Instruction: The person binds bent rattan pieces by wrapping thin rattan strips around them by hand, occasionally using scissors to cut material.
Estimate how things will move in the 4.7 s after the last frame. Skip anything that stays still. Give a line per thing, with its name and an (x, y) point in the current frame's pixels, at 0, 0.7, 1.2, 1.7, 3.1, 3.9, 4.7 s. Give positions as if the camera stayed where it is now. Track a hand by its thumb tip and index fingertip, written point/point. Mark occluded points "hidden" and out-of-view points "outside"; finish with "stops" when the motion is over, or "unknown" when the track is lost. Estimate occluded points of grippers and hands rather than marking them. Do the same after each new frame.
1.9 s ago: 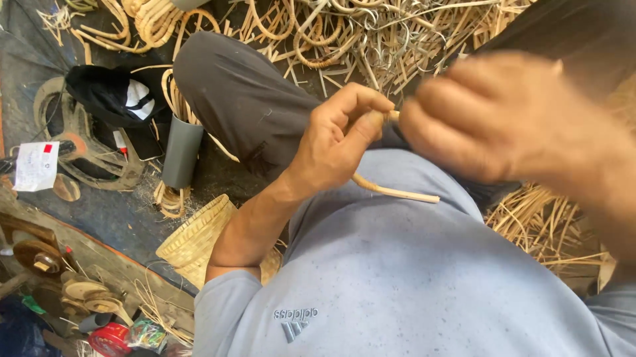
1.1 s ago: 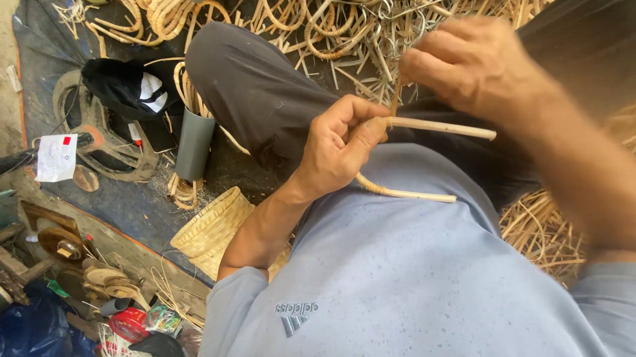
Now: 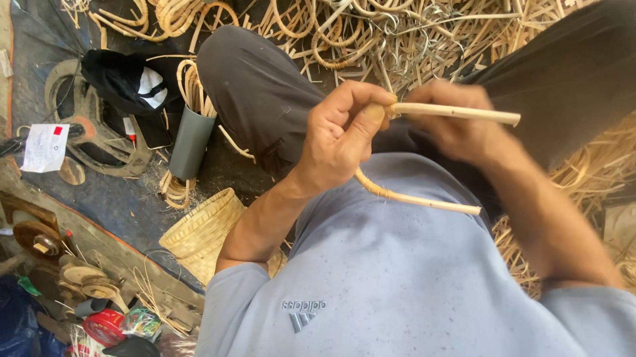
U-shaped bent rattan piece: (366, 181) (392, 165) (414, 91) (415, 93) hidden (225, 54) (364, 153)
long thin rattan strip: (394, 111) (413, 122) (421, 87) (425, 114) (425, 12) outside (410, 38)
left hand: (377, 108)/(387, 102) (406, 106)/(413, 100) (406, 100)/(405, 86) (421, 109)/(426, 101) (61, 31)/(59, 32) outside (386, 110)/(396, 104)
right hand: (409, 114)/(410, 107) (426, 146)/(422, 135) (454, 108)/(442, 91) (438, 122)/(427, 117) outside outside (595, 18)/(604, 18)

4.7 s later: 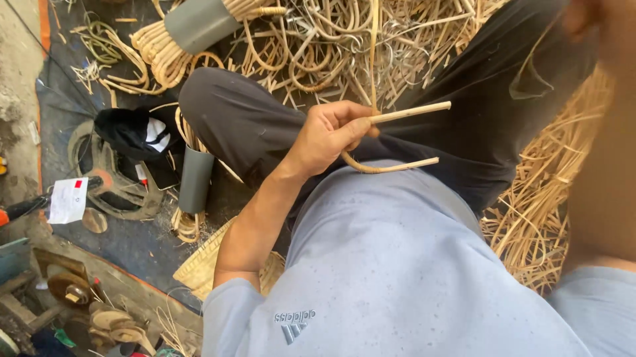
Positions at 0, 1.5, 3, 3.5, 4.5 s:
long thin rattan strip: (375, 55) (382, 95) (419, 118) (436, 90) (422, 98)
right hand: (536, 11)/(546, 10) (386, 119)/(396, 110) (401, 119)/(403, 113) (408, 109)/(409, 120) (389, 157)/(375, 131)

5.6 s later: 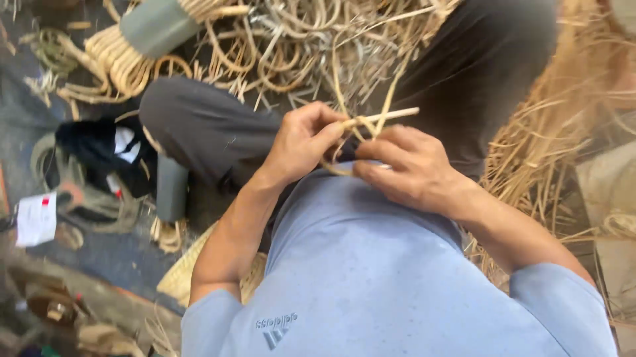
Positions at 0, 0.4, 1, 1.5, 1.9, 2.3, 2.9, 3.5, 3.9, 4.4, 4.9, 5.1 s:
long thin rattan strip: (384, 111) (407, 135) (373, 110) (359, 124) (375, 106) (395, 126) (399, 142) (396, 139) (395, 138) (393, 139) (390, 135) (387, 128)
right hand: (364, 173)/(359, 167) (523, 134)/(494, 138) (382, 107)/(386, 102) (365, 119)/(364, 112) (394, 112)/(398, 114) (442, 122)/(440, 127) (448, 132)/(449, 132) (431, 118)/(433, 115) (443, 124)/(444, 122) (423, 118)/(425, 115) (415, 135)/(413, 131) (404, 124)/(403, 117)

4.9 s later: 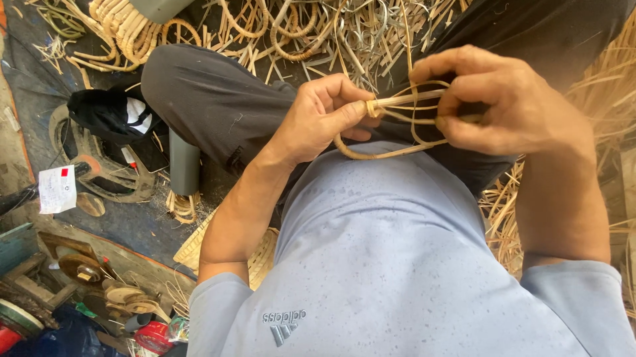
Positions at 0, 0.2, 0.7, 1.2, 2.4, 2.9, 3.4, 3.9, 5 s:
U-shaped bent rattan piece: (345, 151) (345, 150) (343, 149) (345, 149) (343, 149) (343, 150) (342, 149) (359, 116) (342, 151)
long thin rattan strip: (414, 121) (412, 112) (409, 115) (408, 116) (406, 115) (418, 59) (395, 99) (427, 61) (418, 106)
right hand: (445, 123)/(443, 118) (433, 108)/(432, 100) (416, 124)/(423, 94) (418, 121)/(421, 116) (420, 114)/(417, 108) (389, 114)/(386, 111) (387, 117)/(392, 103) (354, 135)/(350, 123) (423, 75)/(404, 30)

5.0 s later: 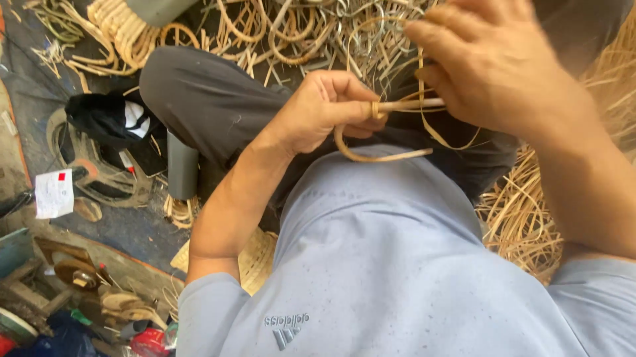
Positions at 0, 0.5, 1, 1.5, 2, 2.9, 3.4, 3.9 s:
U-shaped bent rattan piece: (345, 150) (344, 148) (346, 147) (345, 147) (346, 148) (369, 113) (350, 149) (376, 109)
long thin rattan strip: (422, 104) (422, 119) (422, 30) (424, 41) (411, 90) (441, 80) (354, 149) (332, 182)
left hand: (370, 102)/(375, 98) (370, 102)/(375, 96) (373, 101)/(378, 98) (373, 101)/(378, 98) (374, 101)/(378, 97) (373, 104)/(378, 100) (374, 99)/(379, 94) (379, 102)/(388, 96)
right hand: (428, 72)/(410, 27) (417, 98)/(403, 77) (398, 111)/(389, 101) (412, 112)/(387, 97) (419, 84)/(421, 64) (355, 144)/(352, 131) outside/(235, 351) (371, 140)/(364, 122)

